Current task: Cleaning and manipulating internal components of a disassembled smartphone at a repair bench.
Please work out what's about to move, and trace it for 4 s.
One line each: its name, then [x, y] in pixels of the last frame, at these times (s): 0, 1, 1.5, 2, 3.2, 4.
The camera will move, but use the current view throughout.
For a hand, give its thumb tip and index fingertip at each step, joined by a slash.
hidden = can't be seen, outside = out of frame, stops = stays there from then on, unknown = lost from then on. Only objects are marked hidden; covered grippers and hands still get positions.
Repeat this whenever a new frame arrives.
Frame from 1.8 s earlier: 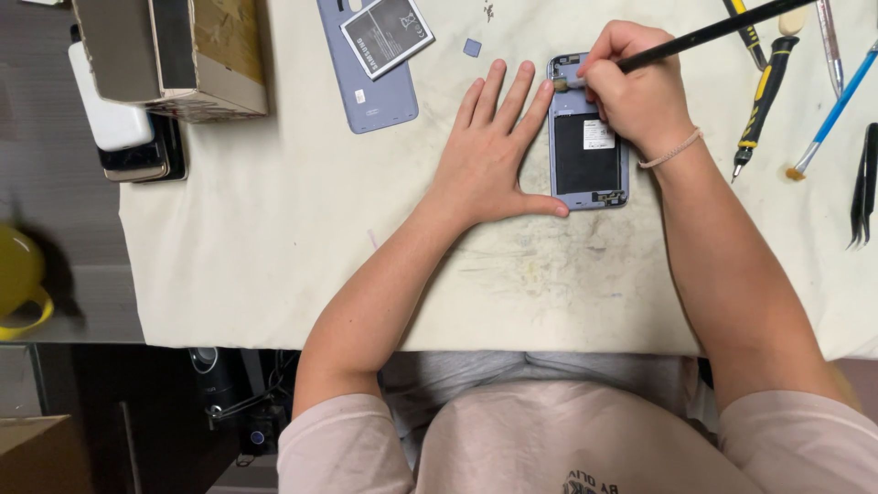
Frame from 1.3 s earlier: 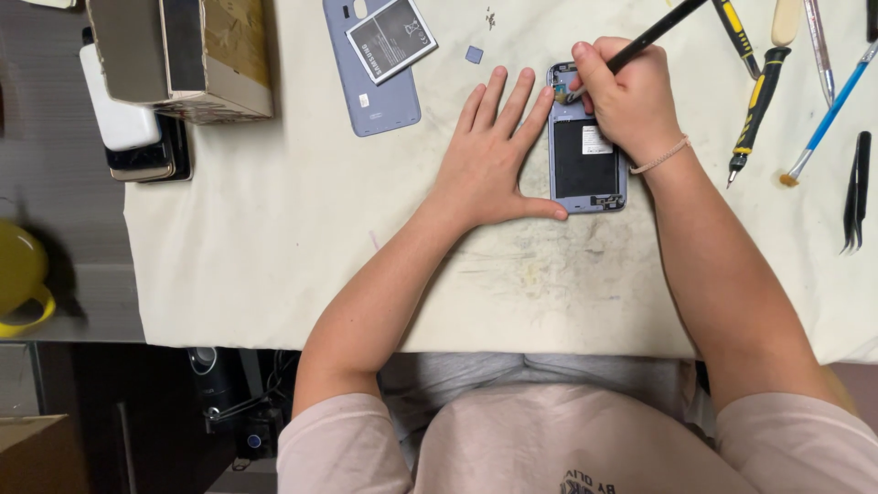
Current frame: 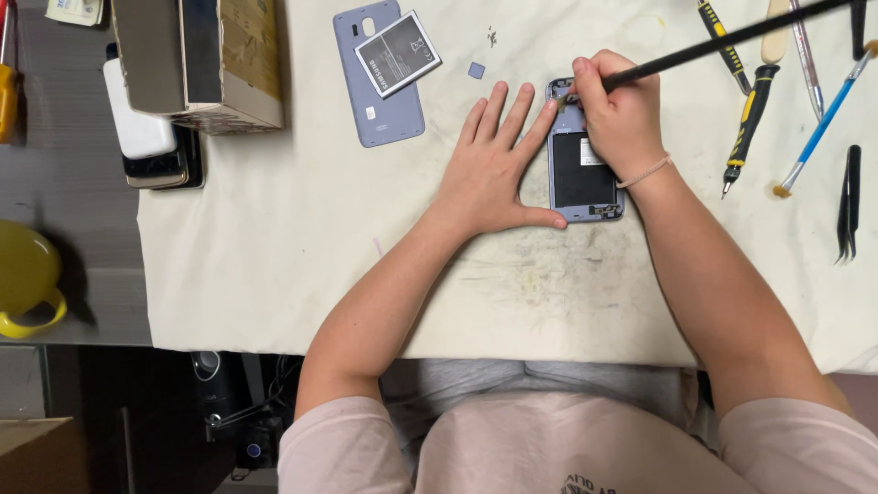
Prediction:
long black-handled paintbrush: [700, 51] [672, 41] [696, 45] [716, 75] [667, 41] [658, 45]
right hand: [579, 58]/[576, 98] [577, 63]/[571, 103] [567, 80]/[562, 109] [564, 76]/[561, 99] [564, 75]/[559, 109] [570, 68]/[564, 102]

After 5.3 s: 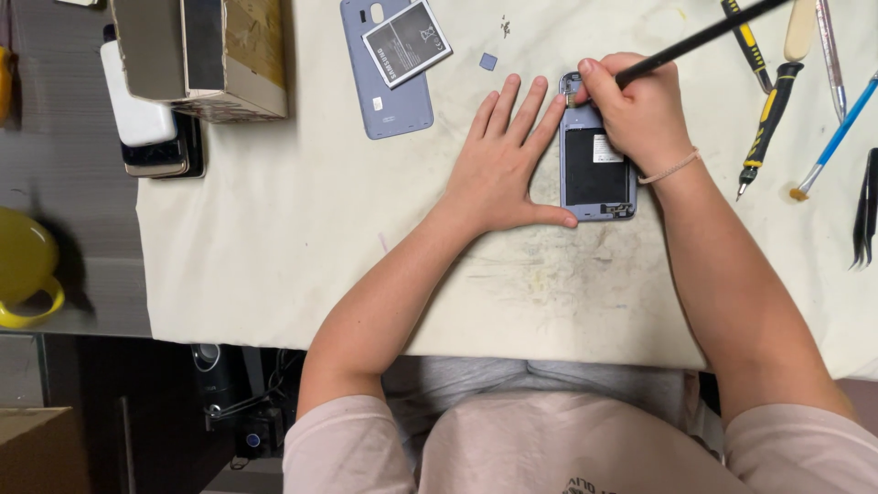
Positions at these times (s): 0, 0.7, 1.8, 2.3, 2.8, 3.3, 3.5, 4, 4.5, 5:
long black-handled paintbrush: [682, 48] [701, 54] [710, 54] [715, 53] [718, 53] [699, 52] [719, 59] [718, 70] [716, 62] [716, 60]
right hand: [585, 62]/[576, 99] [586, 63]/[579, 95] [607, 85]/[577, 95] [614, 72]/[584, 84] [610, 75]/[582, 90] [599, 86]/[576, 103] [603, 79]/[580, 96] stops

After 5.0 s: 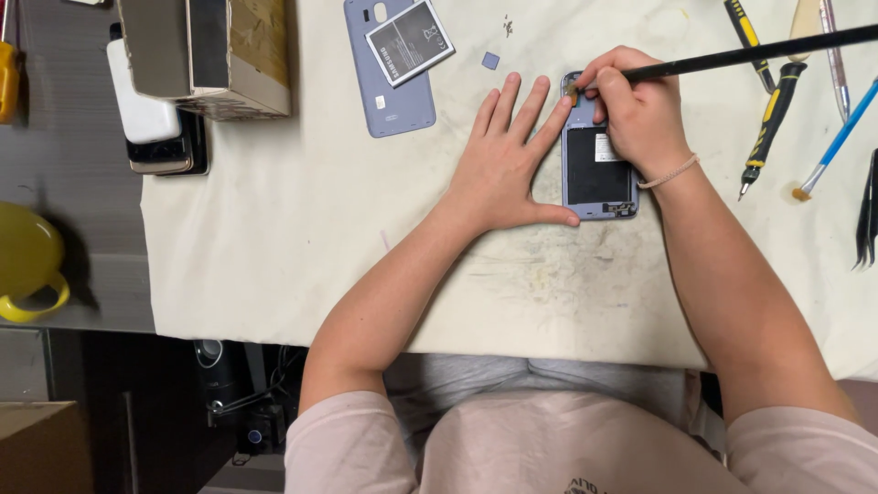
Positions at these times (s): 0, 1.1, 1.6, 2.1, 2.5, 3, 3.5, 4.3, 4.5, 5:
long black-handled paintbrush: [720, 59] [716, 61] [715, 60] [714, 65] [701, 57] [710, 60] [713, 61] [712, 93] [706, 67] [670, 68]
right hand: [605, 72]/[580, 87] [608, 72]/[582, 88] [604, 75]/[580, 94] [606, 74]/[582, 90] [607, 74]/[586, 96] [614, 68]/[590, 88] [611, 71]/[587, 89] [611, 56]/[589, 61] [609, 72]/[585, 89] [611, 91]/[588, 107]

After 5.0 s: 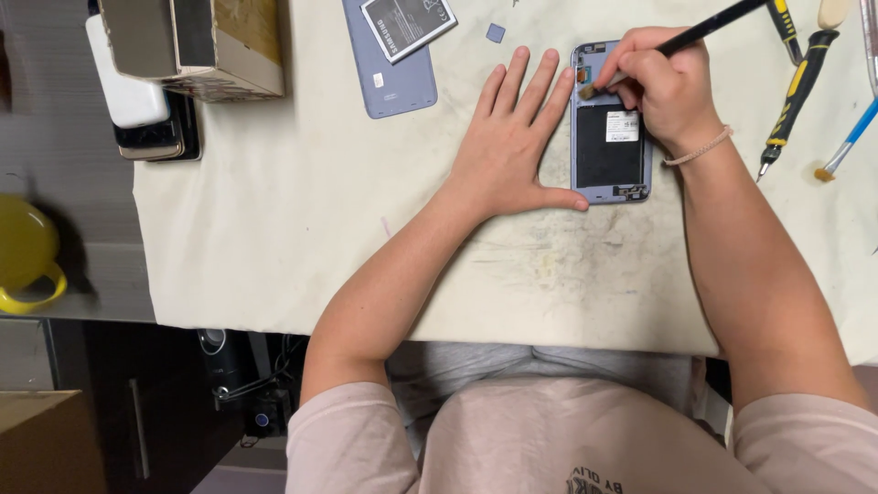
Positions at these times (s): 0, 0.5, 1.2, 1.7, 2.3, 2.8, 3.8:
long black-handled paintbrush: [689, 37] [695, 28] [695, 21] [725, 20] [720, 21] [731, 19] [737, 18]
right hand: [625, 64]/[599, 82] [619, 55]/[594, 76] [620, 50]/[597, 70] [619, 50]/[596, 68] [619, 55]/[601, 71] [616, 44]/[599, 61] [619, 39]/[602, 59]

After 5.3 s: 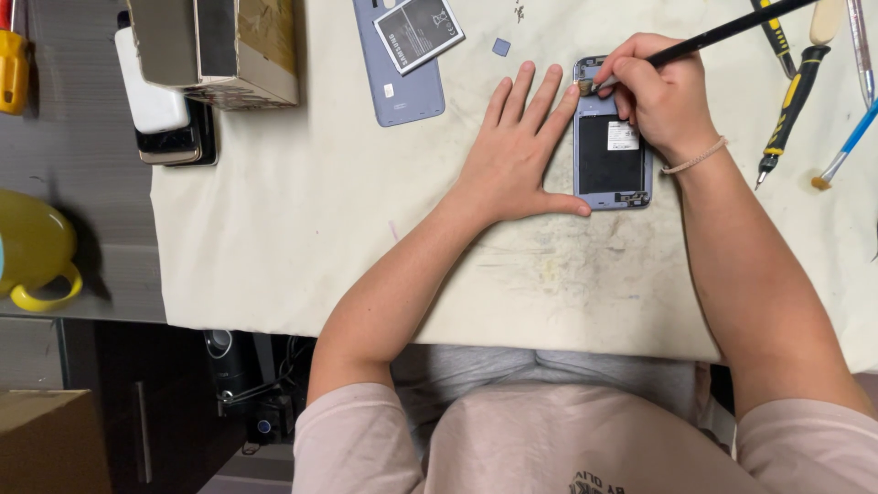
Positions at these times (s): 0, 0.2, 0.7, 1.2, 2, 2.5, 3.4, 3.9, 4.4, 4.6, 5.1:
long black-handled paintbrush: [702, 40] [717, 42] [730, 52] [730, 46] [737, 39] [735, 40] [717, 135] [635, 175] [606, 190] [613, 188] [695, 143]
right hand: [617, 62]/[600, 80] [620, 62]/[602, 78] [615, 57]/[596, 72] [616, 59]/[597, 73] [621, 60]/[603, 76] [623, 59]/[604, 73] [616, 54]/[605, 57] [580, 81]/[584, 83] [570, 91]/[577, 101] [570, 92]/[575, 96] [695, 48]/[709, 30]

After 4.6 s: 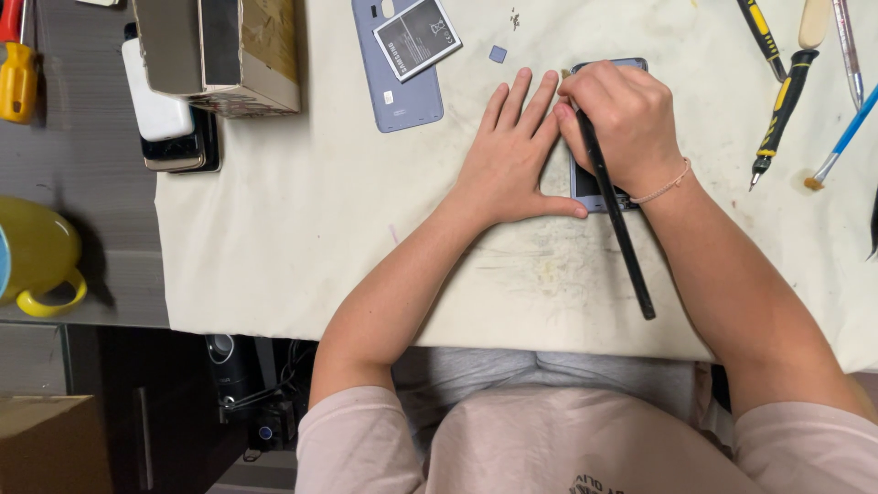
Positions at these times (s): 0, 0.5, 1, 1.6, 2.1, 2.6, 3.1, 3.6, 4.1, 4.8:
long black-handled paintbrush: [605, 187] [684, 142] [842, 79] outside outside outside outside stops
left hand: [590, 217]/[564, 95] [591, 219]/[574, 89] [564, 136]/[556, 139] [565, 137]/[536, 161] [566, 138]/[537, 165] [587, 174]/[575, 94] [611, 180]/[581, 89] [602, 173]/[574, 88] [597, 185]/[561, 91] [599, 209]/[565, 94]
right hand: [563, 96]/[568, 99] [683, 51]/[696, 34] [819, 58]/[834, 123] outside [835, 72]/[847, 117] unknown

